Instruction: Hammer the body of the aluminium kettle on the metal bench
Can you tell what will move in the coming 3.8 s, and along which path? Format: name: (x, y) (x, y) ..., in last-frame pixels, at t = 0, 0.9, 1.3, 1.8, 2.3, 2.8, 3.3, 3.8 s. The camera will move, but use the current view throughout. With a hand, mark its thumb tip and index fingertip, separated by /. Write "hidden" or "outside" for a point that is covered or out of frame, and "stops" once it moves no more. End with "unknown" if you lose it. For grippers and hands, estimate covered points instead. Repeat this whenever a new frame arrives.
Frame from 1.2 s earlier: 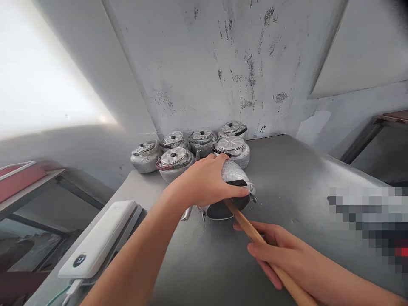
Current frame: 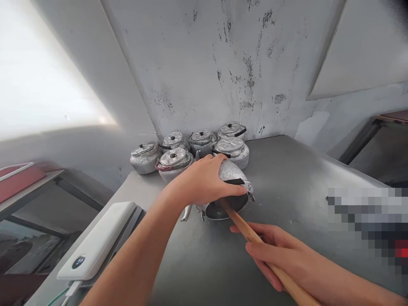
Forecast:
left hand: (248, 188)/(229, 164) (248, 188)/(230, 164) (244, 195)/(228, 163) (253, 194)/(230, 167) (260, 191)/(236, 169) (255, 187)/(232, 168) (250, 183)/(228, 162) (250, 183)/(227, 161)
right hand: (242, 238)/(237, 241) (242, 242)/(245, 260) (248, 238)/(247, 245) (243, 243)/(250, 254) (248, 214)/(240, 229) (245, 219)/(240, 241) (240, 220)/(232, 236) (241, 215)/(233, 230)

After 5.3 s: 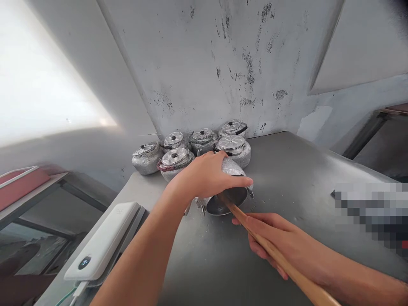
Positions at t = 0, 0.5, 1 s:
right hand: (243, 214)/(235, 227) (247, 214)/(241, 228) (258, 227)/(267, 255)

